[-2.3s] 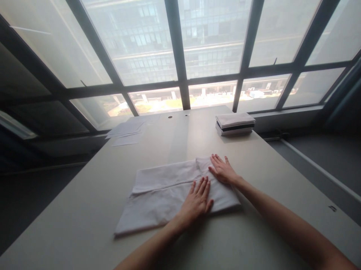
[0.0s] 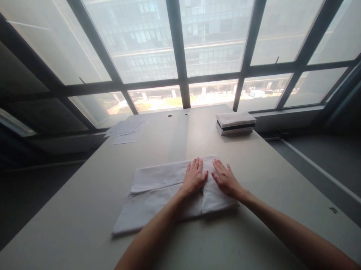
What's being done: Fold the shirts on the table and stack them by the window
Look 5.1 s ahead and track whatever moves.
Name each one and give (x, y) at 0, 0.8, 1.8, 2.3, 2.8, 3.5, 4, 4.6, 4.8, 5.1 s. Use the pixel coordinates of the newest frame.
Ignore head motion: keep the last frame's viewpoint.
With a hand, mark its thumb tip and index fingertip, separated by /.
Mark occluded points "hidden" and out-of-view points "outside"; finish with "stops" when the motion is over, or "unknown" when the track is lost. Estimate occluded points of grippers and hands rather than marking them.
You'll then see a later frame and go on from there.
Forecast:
white shirt: (175, 194) (175, 194) (175, 194) (175, 194) (175, 194) (175, 192) (189, 189) (192, 189) stops
right hand: (213, 173)/(213, 163) (211, 182)/(209, 170) (208, 188)/(204, 173) stops

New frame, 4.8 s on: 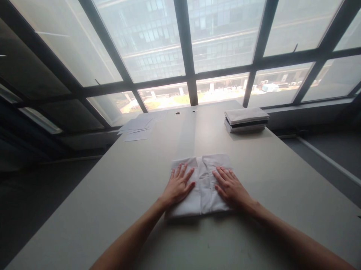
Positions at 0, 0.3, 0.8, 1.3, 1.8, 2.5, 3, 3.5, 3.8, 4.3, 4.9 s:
white shirt: (200, 186) (200, 186) (200, 186) (200, 186) (200, 186) (200, 186) (200, 186) (202, 188) (200, 186) (193, 187) (180, 188)
left hand: (194, 182)/(194, 168) (199, 172)/(199, 160) (193, 187)/(194, 173) (204, 204)/(203, 183) (200, 168)/(199, 158) (205, 174)/(202, 163) (213, 184)/(214, 171) (204, 178)/(203, 164) (202, 178)/(203, 164) (197, 170)/(201, 163) (177, 174)/(179, 169)

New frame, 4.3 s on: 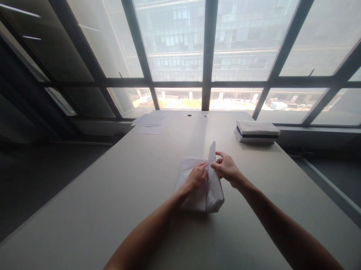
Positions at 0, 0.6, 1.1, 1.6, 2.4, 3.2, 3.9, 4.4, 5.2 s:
white shirt: (205, 184) (192, 182) (191, 184) (191, 184) (187, 185) (206, 189) stops
left hand: (207, 170)/(210, 164) (188, 170)/(190, 166) (180, 168)/(180, 158) (196, 181)/(194, 167) (180, 168)/(183, 158) (209, 176)/(211, 169) (189, 163)/(189, 155) (211, 188)/(214, 175) (179, 174)/(178, 168)
right hand: (209, 165)/(212, 153) (202, 174)/(198, 170) (192, 209)/(192, 184) (193, 165)/(195, 157) (187, 190)/(192, 173) (206, 182)/(212, 171) (229, 190)/(229, 175) (209, 201)/(212, 181) (247, 205)/(240, 197)

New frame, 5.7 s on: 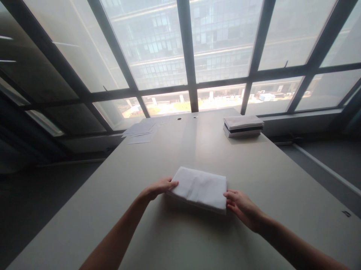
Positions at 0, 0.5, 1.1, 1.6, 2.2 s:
white shirt: (199, 189) (210, 176) (243, 124) (242, 113) (241, 118)
left hand: (180, 182)/(179, 188) (186, 174)/(189, 175) (226, 130)/(223, 130) (233, 117)/(230, 118) (223, 115)/(221, 116)
right hand: (222, 195)/(219, 194) (234, 180)/(233, 175) (268, 126)/(262, 121) (257, 112)/(256, 111) (263, 114)/(262, 113)

